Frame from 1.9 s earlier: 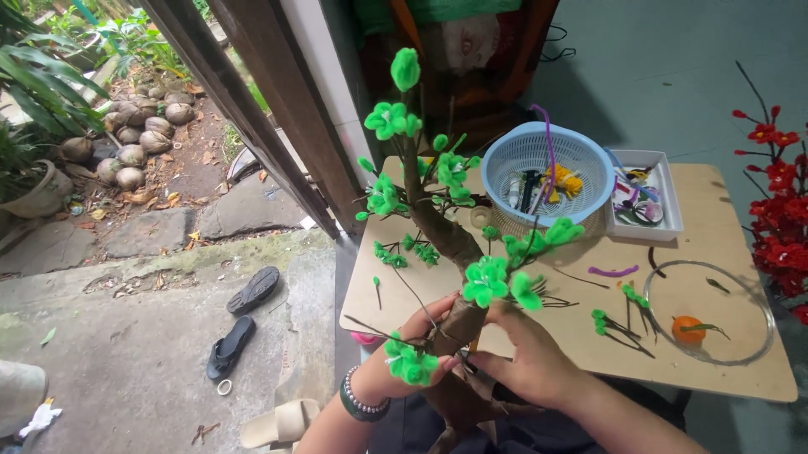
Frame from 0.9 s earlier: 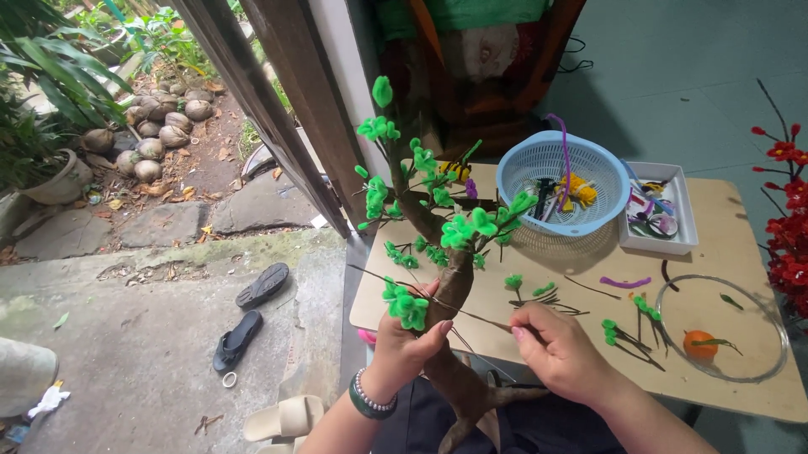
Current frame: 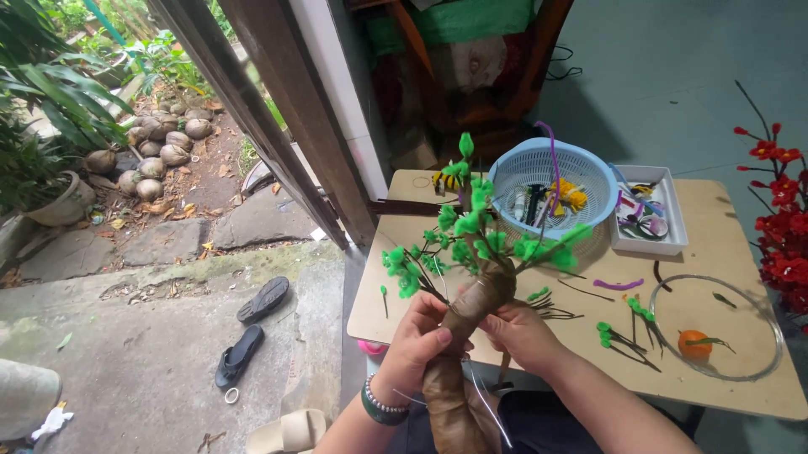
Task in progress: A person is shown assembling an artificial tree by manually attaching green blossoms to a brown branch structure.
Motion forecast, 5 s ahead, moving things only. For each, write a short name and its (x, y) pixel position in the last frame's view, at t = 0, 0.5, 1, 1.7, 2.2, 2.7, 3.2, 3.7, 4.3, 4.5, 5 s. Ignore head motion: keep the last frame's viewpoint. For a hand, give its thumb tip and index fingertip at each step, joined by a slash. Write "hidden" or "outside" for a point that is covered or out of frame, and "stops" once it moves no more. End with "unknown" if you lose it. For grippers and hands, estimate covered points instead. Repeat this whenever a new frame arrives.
artificial tree with brown trunk and green blossoms: (480, 296) (479, 294) (477, 278) (423, 312) (442, 292) (408, 283) (379, 300) (358, 320) (388, 309) (405, 299) (430, 305)
roll of brown floral tape: (504, 366) (478, 359) hidden hidden (536, 408) (525, 382) (505, 374) (519, 381) (513, 380) (515, 372) (515, 387)
left hand: (449, 332)/(443, 314) (430, 312)/(432, 302) (418, 364)/(402, 313) (445, 310)/(435, 294) (432, 320)/(413, 301) (435, 332)/(432, 311) (424, 318)/(428, 314) (411, 347)/(421, 321) (434, 358)/(436, 325) (444, 360)/(437, 305) (422, 339)/(418, 308)
right hand: (480, 318)/(473, 312) (469, 308)/(472, 320) (444, 313)/(451, 335) (455, 329)/(458, 329) (526, 318)/(526, 317) (507, 278)/(507, 279) (492, 284)/(493, 287) (497, 316)/(504, 314) (483, 306)/(491, 308) (488, 309)/(504, 320) (490, 324)/(506, 337)

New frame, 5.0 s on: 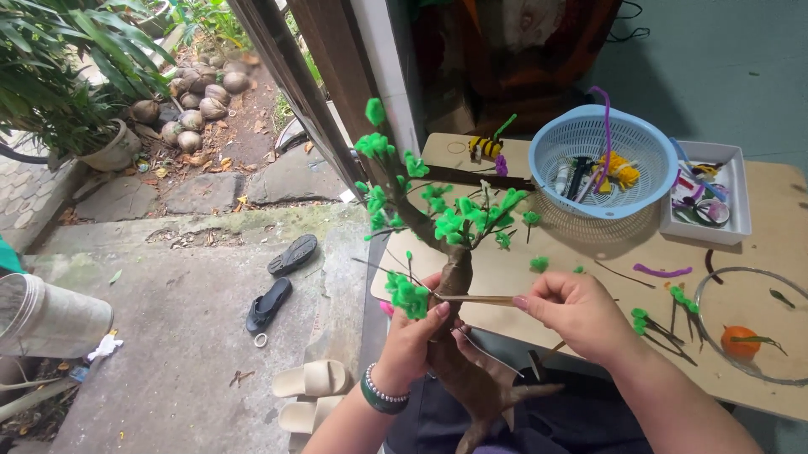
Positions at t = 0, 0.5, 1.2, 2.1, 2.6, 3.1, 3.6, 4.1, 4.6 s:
artificial tree with brown trunk and green blossoms: (456, 275) (446, 279) (472, 289) (483, 269) (456, 281) (441, 265) (442, 283) (407, 276) (449, 285)
roll of brown floral tape: (537, 364) (527, 373) (528, 411) hidden hidden (520, 356) (533, 347) hidden hidden
left hand: (445, 307)/(443, 277) (432, 304)/(439, 288) (461, 338)/(470, 313) (451, 332)/(450, 308) (400, 310)/(389, 280) (397, 285)/(388, 245) (432, 278)/(425, 223) (421, 296)/(444, 277) (437, 288)/(439, 283)
right hand: (516, 300)/(532, 314) (508, 322)/(523, 336) (475, 303)/(474, 301) (474, 299)/(479, 312) (490, 283)/(478, 282) (486, 286)/(500, 288) (472, 284)/(489, 291) (460, 291)/(475, 302) (465, 288)/(482, 305)

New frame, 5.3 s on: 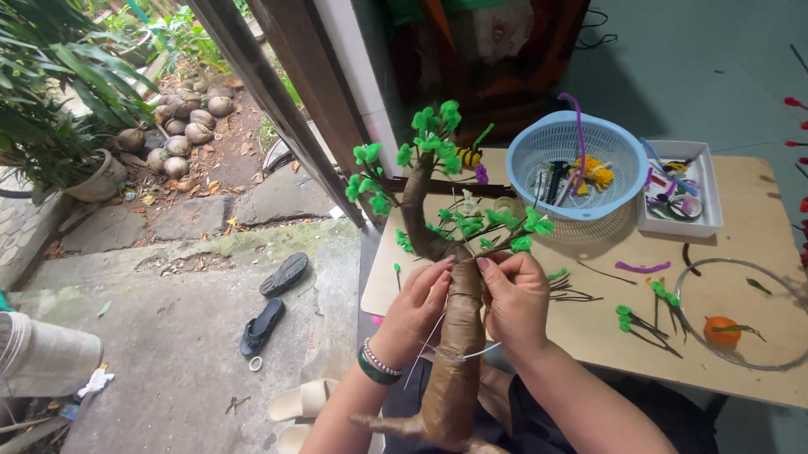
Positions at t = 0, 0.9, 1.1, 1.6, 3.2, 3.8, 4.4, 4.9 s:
artificial tree with brown trunk and green blossoms: (463, 275) (383, 281) (364, 283) (374, 291) (434, 297) (438, 267) (423, 272) (412, 259)
roll of brown floral tape: hidden (495, 379) (410, 271) (470, 355) (529, 395) (538, 399) (537, 404) (536, 409)
left hand: (446, 297)/(450, 267) (396, 285)/(397, 268) (395, 293)/(376, 265) (406, 311)/(386, 275) (527, 260)/(477, 261) (418, 262)/(438, 243) (444, 288)/(439, 255) (435, 265)/(395, 234)
right hand: (478, 256)/(487, 275) (436, 285)/(447, 296) (421, 277)/(426, 274) (422, 272)/(410, 283) (507, 303)/(526, 327) (466, 289)/(458, 280) (468, 321)/(455, 301) (482, 314)/(476, 323)

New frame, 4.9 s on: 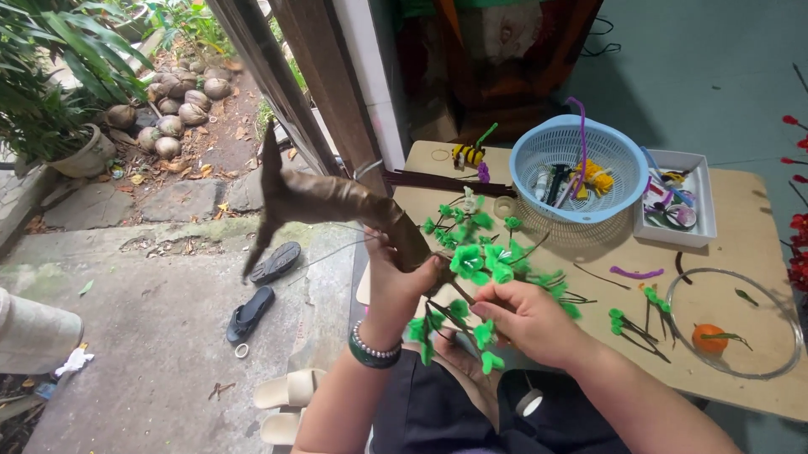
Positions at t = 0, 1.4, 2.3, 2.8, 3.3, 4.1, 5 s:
artificial tree with brown trunk and green blossoms: (414, 250) (442, 288) (462, 288) (473, 273) (482, 288) (447, 253) (384, 228)
roll of brown floral tape: (529, 402) hidden hidden hidden hidden (490, 380) (517, 368)
left hand: (437, 257)/(398, 224) (467, 295)/(451, 266) (490, 295)/(479, 271) (440, 250)/(442, 233) (482, 271)/(496, 264) (442, 252)/(449, 250) (410, 240)/(414, 211)
right hand: (480, 307)/(474, 317) (499, 308)/(503, 306) (483, 303)/(480, 291) (502, 276)/(502, 277) (500, 263)/(497, 257) (468, 291)/(469, 289) (495, 280)/(508, 286)

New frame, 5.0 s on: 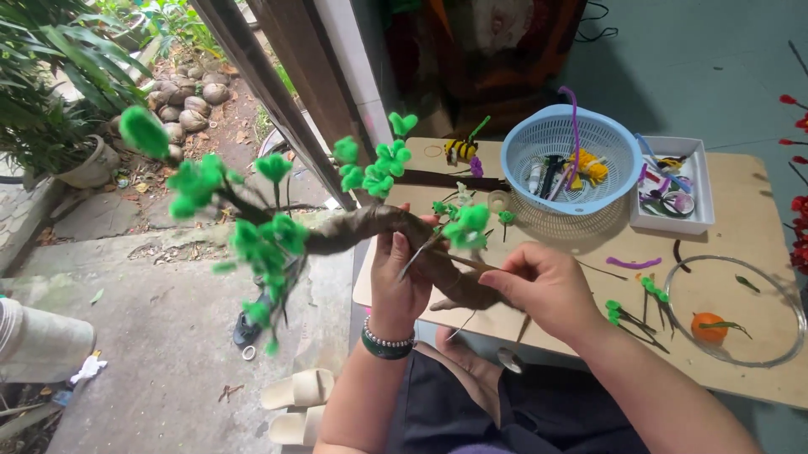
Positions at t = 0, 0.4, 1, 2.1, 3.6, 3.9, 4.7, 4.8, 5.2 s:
artificial tree with brown trunk and green blossoms: (372, 224) (400, 214) (429, 216) (451, 243) (469, 189) (467, 178) (470, 243) (465, 242) (493, 259)
roll of brown floral tape: (510, 361) (491, 390) (477, 391) (499, 327) (487, 275) (497, 278) (516, 362) (528, 354) (523, 356)
left hand: (399, 236)/(402, 207) (410, 229)/(433, 226) (440, 287)/(451, 239) (432, 289)/(437, 260) (477, 273)/(468, 215) (480, 273)/(467, 207) (460, 296)/(448, 238) (460, 290)/(445, 233) (468, 308)/(471, 248)
right hand: (485, 273)/(499, 279) (483, 249)/(498, 260) (479, 236)/(497, 243) (477, 285)/(496, 303) (496, 257)/(520, 281) (509, 246)/(539, 271) (496, 282)/(524, 301) (495, 286)/(526, 307) (486, 278)/(495, 293)

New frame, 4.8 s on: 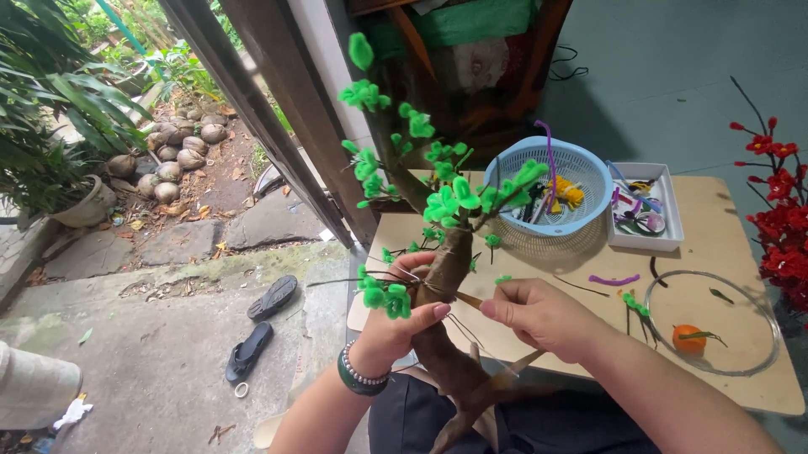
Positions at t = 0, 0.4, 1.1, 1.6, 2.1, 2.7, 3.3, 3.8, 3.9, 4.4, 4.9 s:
artificial tree with brown trunk and green blossoms: (451, 262) (478, 278) (456, 270) (466, 274) (453, 276) (446, 287) (453, 289) (447, 288) (447, 289) (444, 286) (460, 275)
roll of brown floral tape: (515, 368) (511, 371) (484, 365) (481, 365) (479, 366) (490, 380) (487, 400) (486, 406) (482, 407) (448, 390) (402, 427)
left hand: (448, 308)/(433, 256) (456, 324)/(457, 268) (435, 298)/(435, 248) (429, 324)/(459, 300) (449, 305)/(454, 303) (454, 321)/(450, 324) (452, 321)/(444, 310) (435, 330)/(439, 322) (432, 332)/(434, 320) (433, 323)/(421, 316) (433, 315)/(423, 290)
right hand: (481, 303)/(511, 323) (473, 297)/(482, 311) (463, 283)/(480, 302) (483, 264)/(499, 287) (479, 291)/(495, 320) (505, 304)/(518, 331) (508, 331)/(522, 357) (496, 329)/(514, 350) (490, 325)/(505, 345) (451, 310)/(456, 332) (456, 291)/(443, 273)

